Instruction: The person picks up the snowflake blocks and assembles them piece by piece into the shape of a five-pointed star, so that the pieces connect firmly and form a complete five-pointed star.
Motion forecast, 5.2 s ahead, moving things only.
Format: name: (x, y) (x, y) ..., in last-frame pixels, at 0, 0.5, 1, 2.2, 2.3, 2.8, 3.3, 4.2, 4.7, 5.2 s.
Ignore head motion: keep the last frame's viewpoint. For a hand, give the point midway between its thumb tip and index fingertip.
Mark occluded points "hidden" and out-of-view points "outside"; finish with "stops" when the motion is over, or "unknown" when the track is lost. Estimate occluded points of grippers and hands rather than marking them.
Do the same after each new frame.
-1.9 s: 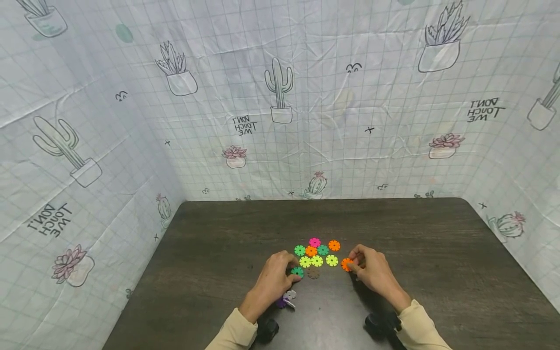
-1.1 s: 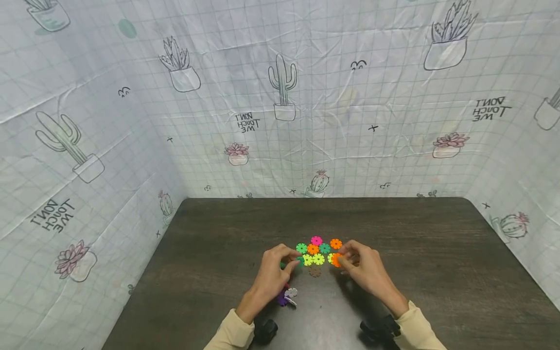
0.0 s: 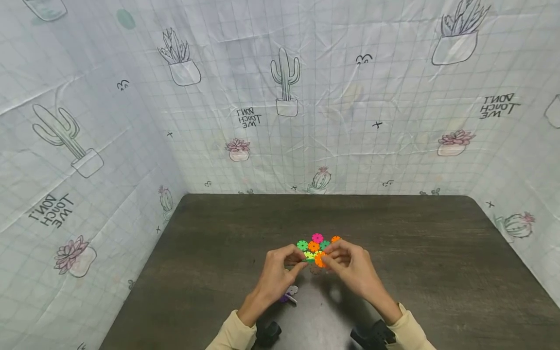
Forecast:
dark green snowflake block: (311, 259) (312, 261) (312, 261) (306, 256) (303, 255) (300, 252) (299, 253) (305, 257) (307, 261) (307, 264)
orange snowflake block: (320, 261) (320, 261) (320, 261) (312, 255) (308, 257) (308, 259) (307, 261) (311, 262) (311, 265) (312, 267)
brown snowflake block: (316, 269) (316, 269) (316, 269) (316, 269) (316, 269) (316, 269) (320, 266) (319, 255) (316, 260) (315, 261)
right hand: (330, 256) (330, 257) (330, 257) (330, 254) (330, 259) (323, 268) (331, 265) (330, 255) (327, 258) (326, 260)

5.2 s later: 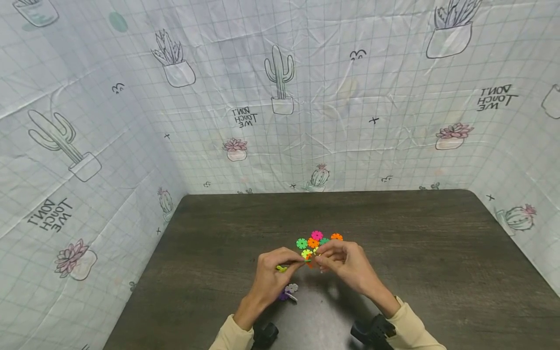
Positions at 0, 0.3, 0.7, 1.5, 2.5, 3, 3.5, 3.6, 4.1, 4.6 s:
dark green snowflake block: (306, 262) (307, 263) (309, 262) (304, 259) (299, 274) stops
orange snowflake block: (311, 264) (311, 266) (311, 267) (308, 270) (304, 281) stops
brown snowflake block: (313, 259) (313, 260) (313, 259) (311, 267) (308, 276) stops
left hand: (314, 261) (315, 263) (315, 262) (313, 258) (310, 254) (311, 240) (312, 242) (312, 243) (308, 243) (307, 246)
right hand: (325, 257) (324, 259) (323, 260) (350, 246) (343, 255) (344, 257) (348, 262) (349, 262) (350, 256) (341, 252)

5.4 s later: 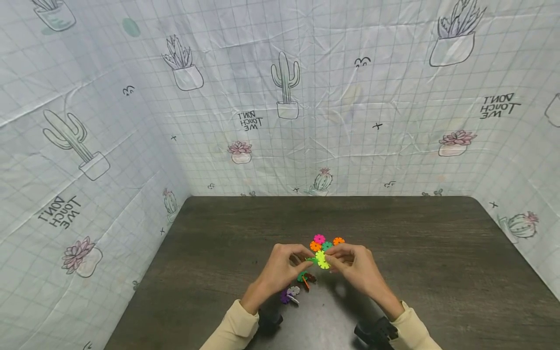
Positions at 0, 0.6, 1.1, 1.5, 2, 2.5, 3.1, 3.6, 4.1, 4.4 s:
light green snowflake block: (313, 260) (315, 260) (315, 261) (315, 262) (308, 258) (297, 253) (298, 254) (302, 258) (308, 263) (309, 264)
yellow snowflake block: (323, 262) (323, 263) (323, 263) (321, 265) (315, 261) (306, 258) (307, 259) (311, 261) (313, 265) (314, 266)
orange snowflake block: (339, 241) (339, 241) (339, 241) (339, 241) (339, 241) (339, 241) (338, 260) (329, 260) (321, 262) (320, 263)
left hand: (324, 260) (323, 261) (322, 262) (322, 264) (317, 260) (309, 251) (308, 254) (312, 259) (317, 263) (318, 265)
right hand: (333, 255) (334, 256) (333, 256) (332, 259) (336, 250) (349, 240) (347, 257) (339, 256) (331, 258) (331, 259)

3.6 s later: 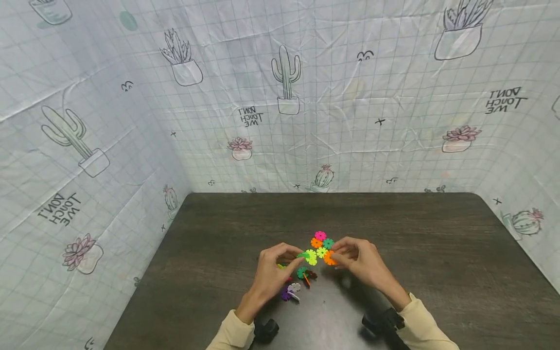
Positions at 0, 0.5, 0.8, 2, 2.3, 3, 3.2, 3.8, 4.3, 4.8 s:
light green snowflake block: (303, 256) (309, 261) (310, 261) (312, 265) (301, 254) (296, 251) (296, 252) (298, 255) (301, 257) (303, 259)
orange snowflake block: (330, 258) (322, 260) (321, 261) (320, 266) (311, 255) (306, 249) (306, 251) (309, 255) (311, 258) (313, 260)

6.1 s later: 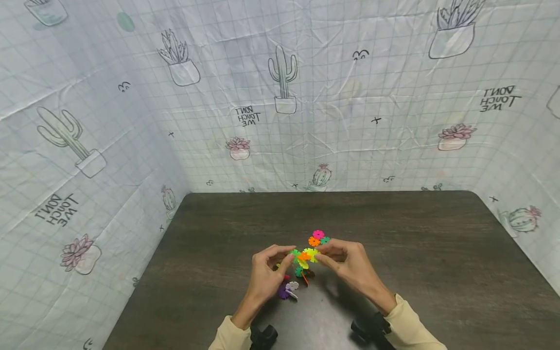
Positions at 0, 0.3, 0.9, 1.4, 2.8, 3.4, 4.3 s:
dark green snowflake block: (299, 271) (299, 271) (299, 271) (299, 271) (324, 244) (322, 247) (319, 251)
orange snowflake block: (304, 279) (304, 279) (304, 279) hidden (314, 251) (313, 254) (308, 256)
light green snowflake block: (296, 256) (287, 252) (273, 248) (273, 248) (284, 253) (285, 257) (281, 261)
yellow snowflake block: (303, 263) (297, 260) (285, 255) (284, 256) hidden hidden hidden
orange snowflake block: (304, 257) (297, 253) (283, 247) (283, 247) (294, 255) (296, 258) (291, 263)
yellow snowflake block: (312, 255) (306, 254) (293, 247) (293, 247) (304, 256) stops
left hand: (306, 252) (304, 249) (293, 244) (294, 244) (305, 252) (309, 256) (310, 261)
right hand: (324, 255) (319, 253) (313, 255) (312, 275) (327, 247) (325, 249) (322, 255)

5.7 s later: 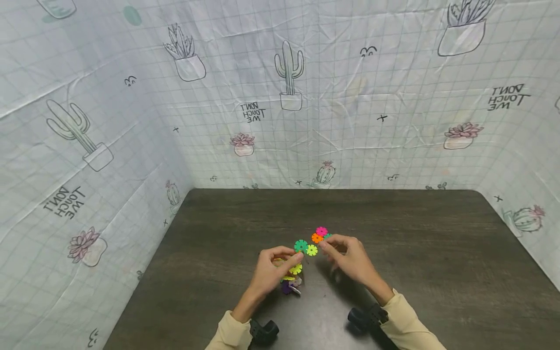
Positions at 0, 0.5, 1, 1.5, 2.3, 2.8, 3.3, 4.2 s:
dark green snowflake block: (301, 247) (287, 238) (277, 236) (273, 234) (275, 236) (280, 239) (282, 241) (283, 243)
orange snowflake block: hidden (287, 249) (278, 243) (275, 242) (276, 244) (280, 246) (283, 248) (284, 250)
yellow snowflake block: (290, 278) (284, 273) (278, 269) (277, 269) (279, 269) (284, 272) (287, 274) (291, 276)
yellow snowflake block: (296, 268) (288, 261) (281, 258) (279, 256) (282, 258) (286, 260) (288, 262) (290, 265)
yellow snowflake block: (312, 250) (312, 250) (312, 250) (311, 248) (308, 252) (300, 252) stops
left hand: (310, 255) (301, 244) (294, 242) (292, 240) (293, 242) (297, 244) (300, 245) (302, 248)
right hand: (328, 247) (319, 247) (307, 264) (317, 248) (320, 250) (312, 250) stops

